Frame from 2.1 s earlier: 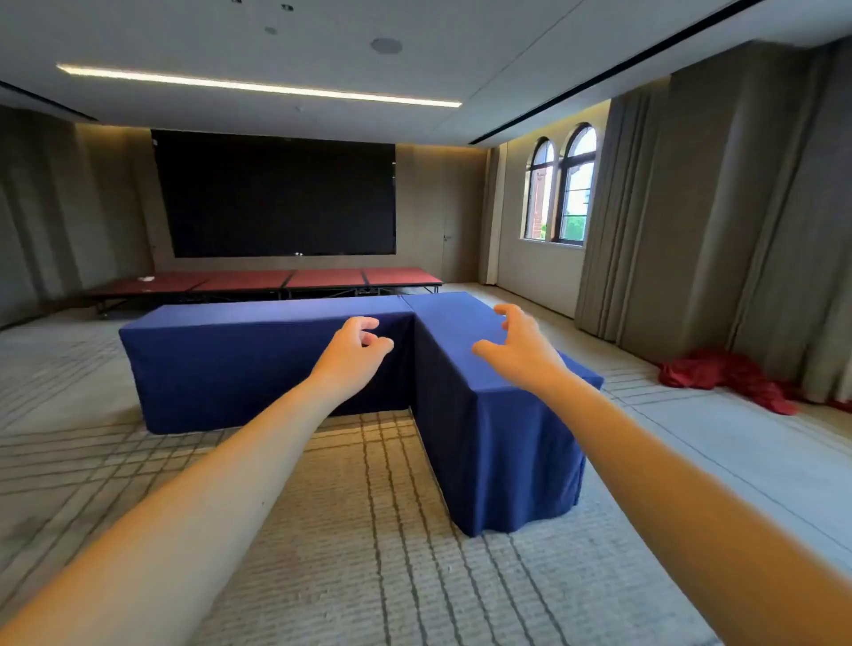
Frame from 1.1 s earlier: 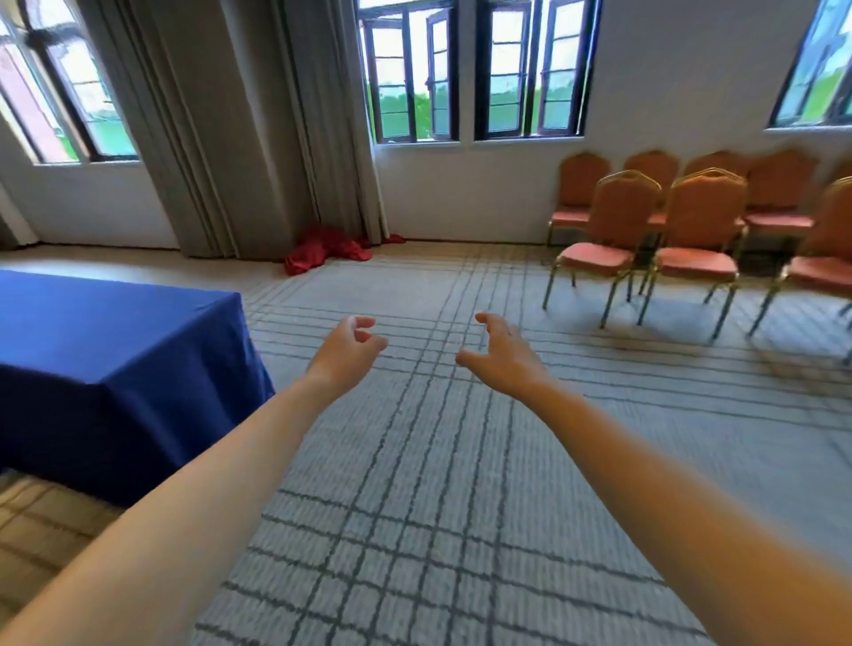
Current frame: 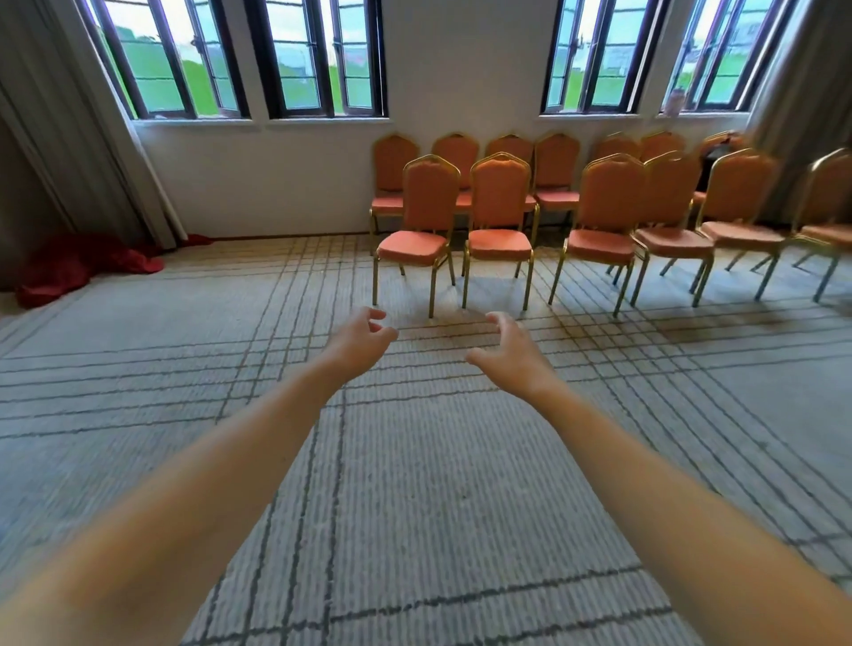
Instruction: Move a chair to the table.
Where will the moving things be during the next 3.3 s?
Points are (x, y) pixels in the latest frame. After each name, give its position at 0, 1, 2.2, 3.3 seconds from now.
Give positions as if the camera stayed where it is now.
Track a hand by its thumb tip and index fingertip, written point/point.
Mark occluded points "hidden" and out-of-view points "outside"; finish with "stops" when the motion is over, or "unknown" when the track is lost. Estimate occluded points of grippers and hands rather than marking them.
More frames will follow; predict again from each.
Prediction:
left hand: (396, 326)/(383, 311) (408, 213)/(404, 214) (421, 174)/(416, 177) (394, 202)/(389, 206)
right hand: (465, 351)/(487, 312) (442, 221)/(454, 210) (438, 172)/(442, 167) (408, 192)/(406, 194)

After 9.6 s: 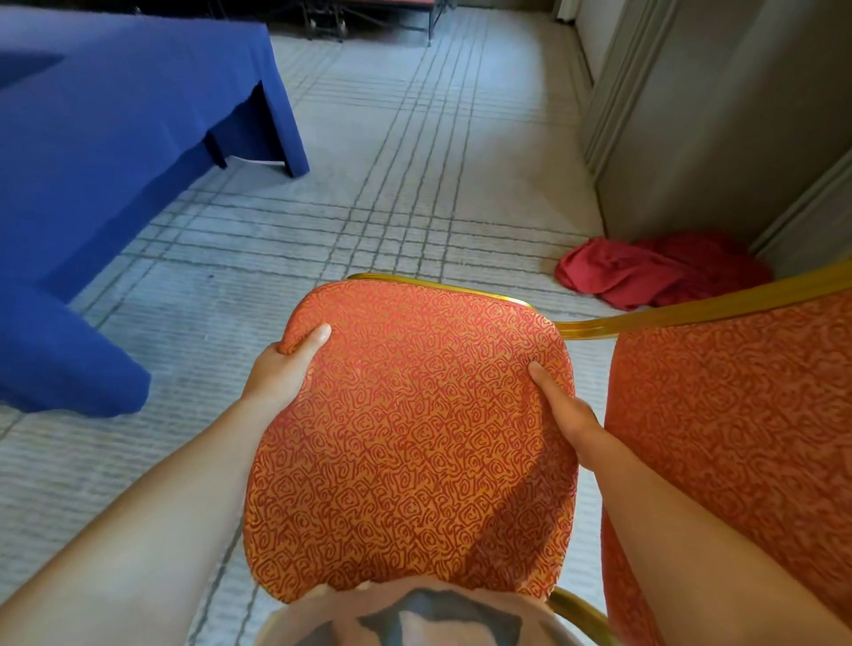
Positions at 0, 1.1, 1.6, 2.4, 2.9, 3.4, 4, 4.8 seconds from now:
orange banquet chair with gold frame: (473, 437) (461, 130) (446, 90) (428, 23) (405, 9) outside outside outside
left hand: (323, 322)/(314, 348) (382, 69)/(371, 103) (381, 33)/(368, 68) outside/(366, 11) outside/(346, 6) outside outside outside
right hand: (531, 361)/(531, 390) (489, 87)/(494, 121) (466, 60)/(473, 92) outside/(451, 22) outside/(419, 14) outside outside outside

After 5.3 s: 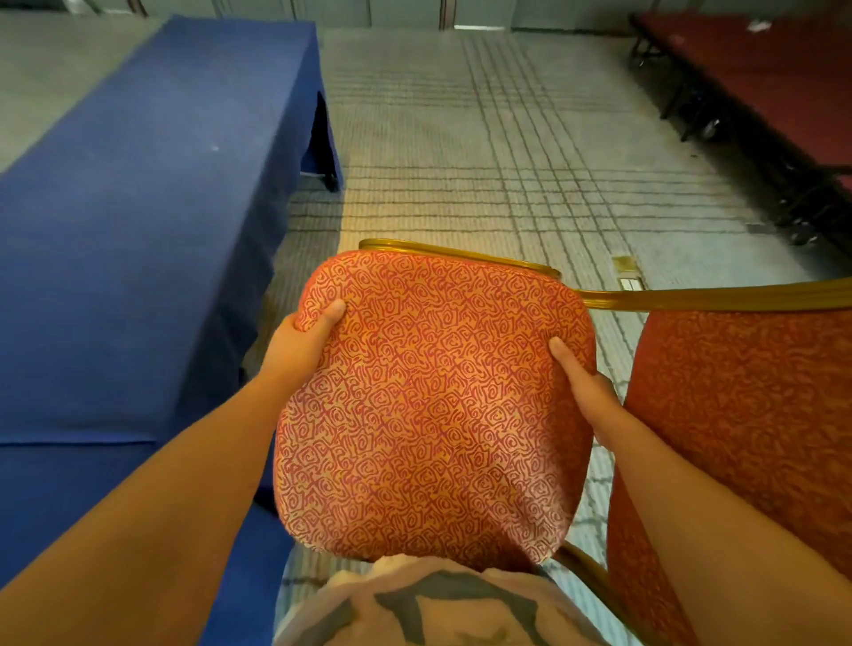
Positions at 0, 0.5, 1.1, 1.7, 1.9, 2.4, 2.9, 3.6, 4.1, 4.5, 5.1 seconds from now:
orange banquet chair with gold frame: (493, 410) (473, 260) (426, 135) (421, 80) (419, 85) (409, 120) (409, 155) (409, 170) (420, 160) stops
left hand: (341, 301)/(331, 312) (363, 168)/(354, 193) (341, 46)/(339, 67) (351, 15)/(348, 33) (351, 23)/(349, 37) (348, 75)/(343, 93) (354, 118)/(349, 133) (356, 127)/(349, 148) (361, 132)/(348, 138) (377, 104)/(364, 111) (397, 35)/(395, 41)
right hand: (551, 338)/(553, 364) (508, 197)/(510, 234) (455, 86)/(461, 120) (439, 40)/(444, 66) (433, 47)/(438, 73) (419, 79)/(427, 103) (416, 113)/(426, 137) (418, 134)/(426, 152) (417, 133)/(429, 140) (413, 102)/(416, 109) (426, 40)/(430, 43)

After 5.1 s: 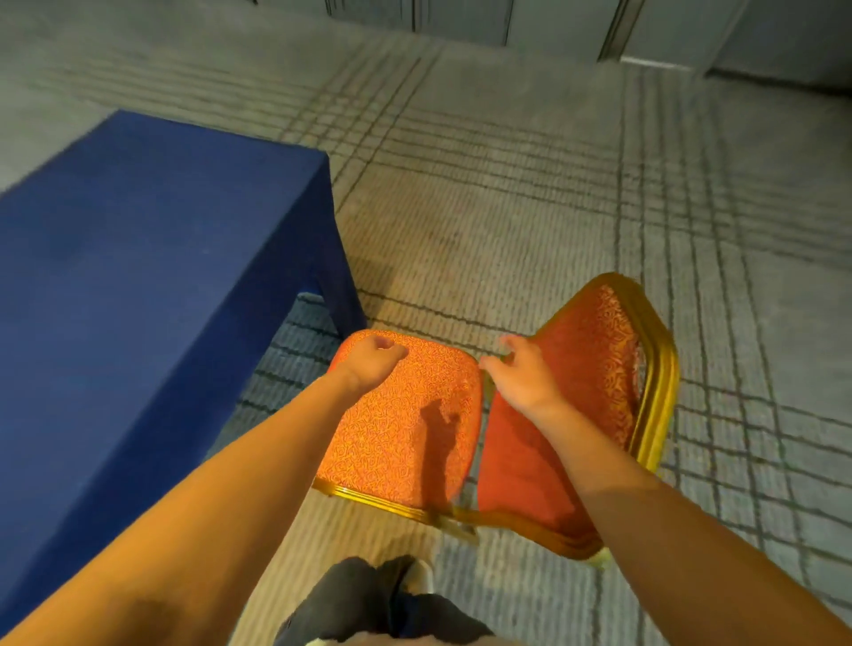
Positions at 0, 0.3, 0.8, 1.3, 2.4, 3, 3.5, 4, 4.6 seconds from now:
orange banquet chair with gold frame: (466, 433) (466, 433) (466, 433) (466, 433) (462, 411) (463, 418) (455, 415) (446, 413) (391, 381)
left hand: (407, 346)/(401, 353) (431, 339)/(422, 349) (524, 374)/(495, 354) (551, 366)/(517, 364) (508, 446)/(514, 452) (507, 470)/(501, 500) (487, 462)/(498, 504) (471, 465)/(488, 510) (360, 424)/(374, 469)
right hand: (479, 359)/(496, 343) (524, 353)/(538, 326) (630, 373)/(639, 326) (622, 327)/(601, 290) (535, 349)/(520, 337) (523, 350)/(521, 342) (506, 343)/(516, 339) (500, 341)/(517, 331) (412, 308)/(436, 306)

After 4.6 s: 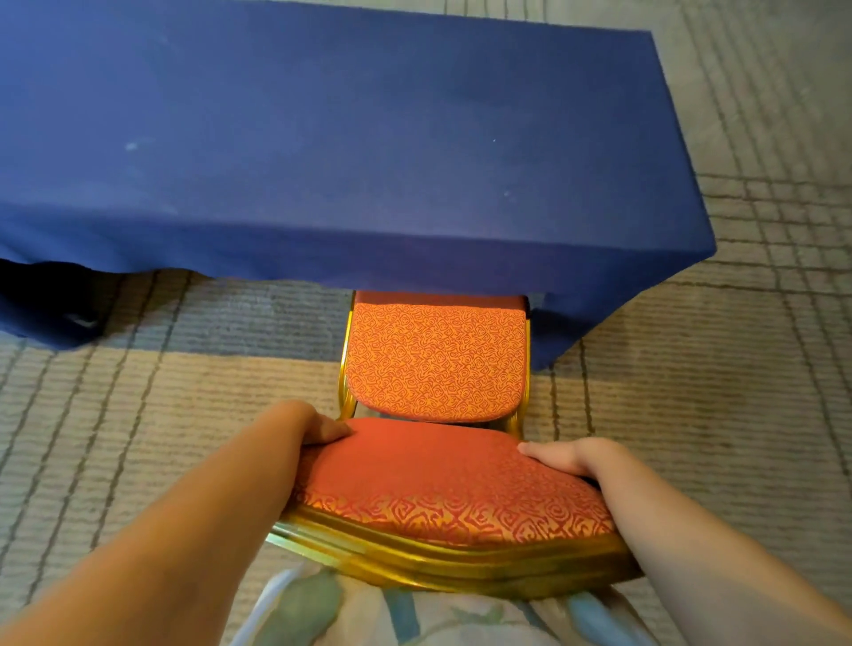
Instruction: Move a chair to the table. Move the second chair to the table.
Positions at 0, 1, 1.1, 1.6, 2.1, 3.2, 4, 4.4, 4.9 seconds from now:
orange banquet chair with gold frame: (439, 433) (463, 329) (462, 325) (428, 292) (428, 292) hidden hidden hidden hidden
left hand: (355, 425)/(321, 452) (392, 272)/(369, 285) (395, 273)/(369, 287) (364, 217)/(356, 229) (94, 185)/(93, 183) outside outside outside outside
right hand: (516, 441)/(539, 469) (513, 280)/(525, 291) (503, 278)/(517, 292) (418, 219)/(430, 226) (184, 166)/(195, 135) outside outside outside outside

